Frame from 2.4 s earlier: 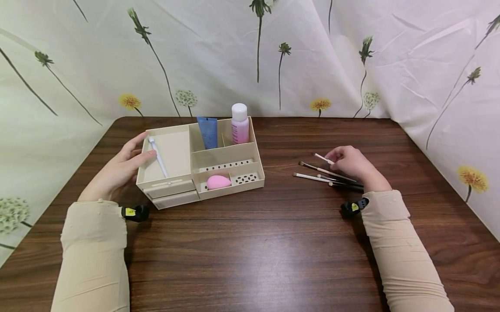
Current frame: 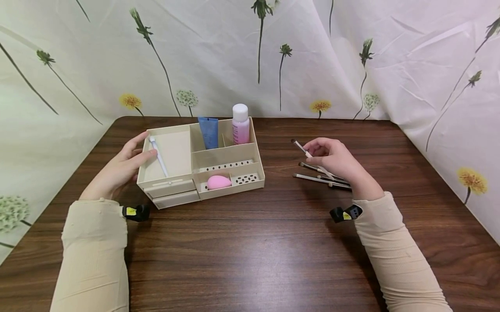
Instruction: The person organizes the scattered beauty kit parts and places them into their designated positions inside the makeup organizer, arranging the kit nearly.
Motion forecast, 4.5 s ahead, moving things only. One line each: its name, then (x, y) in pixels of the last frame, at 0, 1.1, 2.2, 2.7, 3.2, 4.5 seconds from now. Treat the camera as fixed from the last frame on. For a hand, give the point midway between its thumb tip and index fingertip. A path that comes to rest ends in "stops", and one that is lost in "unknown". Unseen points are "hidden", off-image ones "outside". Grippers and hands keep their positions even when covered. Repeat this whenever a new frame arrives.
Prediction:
cream makeup brush: (312, 159) (286, 168) (228, 154) (204, 146) (177, 146) (173, 150)
right hand: (295, 155) (267, 158) (211, 142) (187, 136) (161, 135) (157, 143)

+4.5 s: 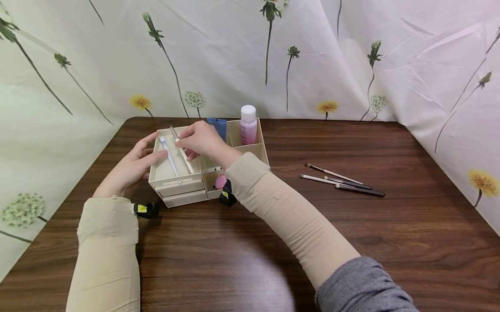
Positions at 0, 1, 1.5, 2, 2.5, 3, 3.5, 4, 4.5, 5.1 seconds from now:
right hand: (167, 143) (184, 142) (208, 146) (225, 147) (244, 146) (266, 135) (288, 129) (299, 130) (304, 138) (306, 153)

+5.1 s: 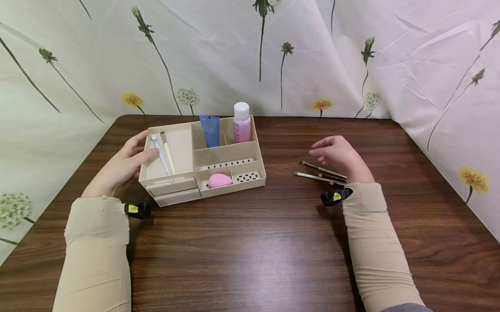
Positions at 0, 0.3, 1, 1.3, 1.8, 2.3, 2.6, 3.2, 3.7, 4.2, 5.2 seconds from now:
beige makeup brush with brown head: (325, 171) (325, 171) (324, 171) (325, 171) (327, 167) (323, 163) (320, 159) (314, 152) (305, 144) (303, 139) (291, 133)
thin white makeup brush: (318, 178) (318, 178) (318, 178) (318, 178) (318, 178) (318, 178) (318, 178) (317, 185) (315, 199) (326, 209) (320, 213)
thin black makeup brush: (341, 179) (341, 179) (341, 179) (341, 179) (341, 179) (341, 179) (341, 179) (334, 183) (331, 189) hidden hidden
right hand: (301, 151) (301, 158) (303, 166) (304, 165) (302, 164) (300, 158) (298, 150) (296, 136) (293, 129) (293, 123) (279, 115)

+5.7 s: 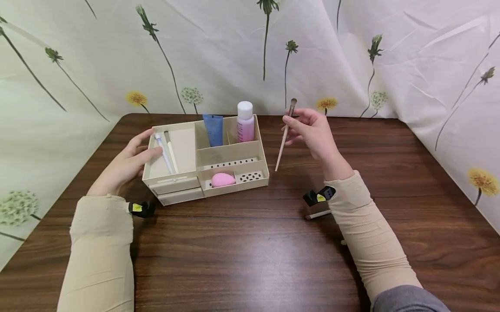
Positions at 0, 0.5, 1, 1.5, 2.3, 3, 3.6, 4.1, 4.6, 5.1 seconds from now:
beige makeup brush with brown head: (284, 135) (263, 145) (221, 144) (186, 137) (177, 151) stops
right hand: (273, 116) (247, 125) (198, 126) (165, 118) (164, 128) (168, 138) (211, 151) (263, 153) (305, 171) (335, 211)

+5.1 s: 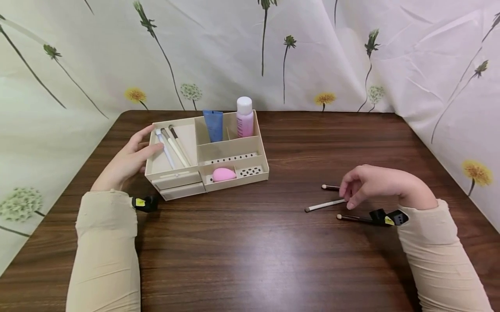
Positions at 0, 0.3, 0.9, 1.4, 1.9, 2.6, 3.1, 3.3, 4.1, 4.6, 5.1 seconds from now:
thick black makeup brush: (364, 220) (363, 221) (363, 218) (362, 211) (351, 204) (325, 179) (293, 167) (279, 160) (234, 144) (201, 134) (186, 133)
thin black makeup brush: (337, 188) (337, 188) (337, 188) (338, 181) (331, 175) (334, 171) (338, 165) stops
right hand: (334, 204) (339, 213) (341, 216) (339, 210) (326, 201) (307, 167) (279, 148) (265, 140) (220, 123) (187, 111) (168, 114)

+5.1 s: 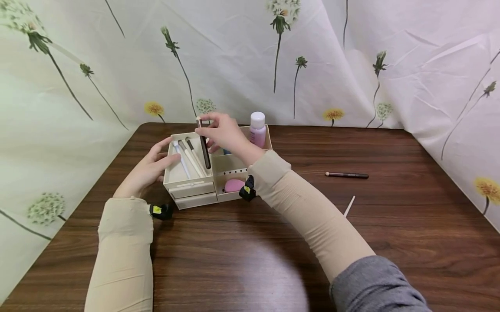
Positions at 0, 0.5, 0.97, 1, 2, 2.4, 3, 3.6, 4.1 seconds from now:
thick black makeup brush: (204, 143) (204, 152) (200, 158) stops
right hand: (187, 125) (188, 139) (190, 139) (190, 139) (195, 138) (200, 143) (239, 149) (282, 163) (316, 166)

